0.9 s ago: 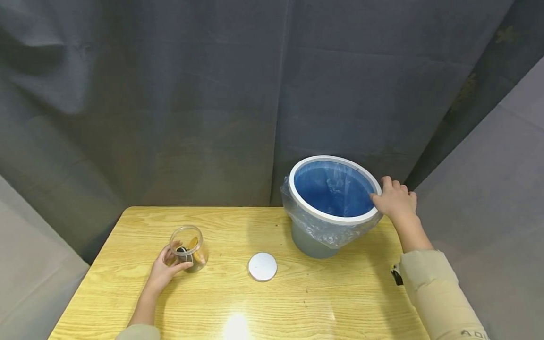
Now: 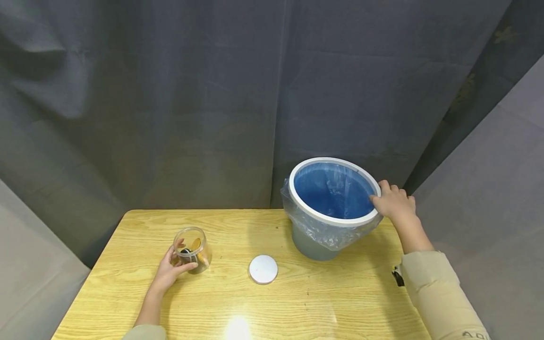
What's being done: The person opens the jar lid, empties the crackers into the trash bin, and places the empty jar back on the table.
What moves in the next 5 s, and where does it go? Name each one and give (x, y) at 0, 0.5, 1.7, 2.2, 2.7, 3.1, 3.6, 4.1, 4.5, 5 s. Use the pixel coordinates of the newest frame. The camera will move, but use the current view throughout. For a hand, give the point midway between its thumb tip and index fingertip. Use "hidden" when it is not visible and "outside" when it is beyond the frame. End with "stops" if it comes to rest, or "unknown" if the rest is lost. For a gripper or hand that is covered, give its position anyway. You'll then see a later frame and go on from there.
clear plastic jar: (192, 250) (193, 250) (196, 250) (201, 244) (204, 238) (206, 233) (213, 225) (224, 214) (237, 205) (255, 197)
orange and dark brown crackers: (193, 255) (194, 255) (197, 254) (201, 248) (204, 243) (205, 240) (211, 231) (222, 219) (234, 212) (250, 205)
left hand: (199, 249) (201, 249) (204, 250) (209, 243) (213, 237) (215, 233) (222, 225) (234, 215) (246, 209) (262, 202)

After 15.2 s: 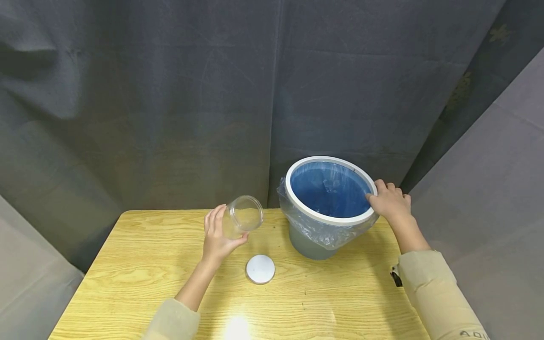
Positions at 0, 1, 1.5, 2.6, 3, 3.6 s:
clear plastic jar: (242, 217) (227, 237) (224, 242) (216, 248) stops
left hand: (246, 220) (235, 238) (232, 243) (226, 249) stops

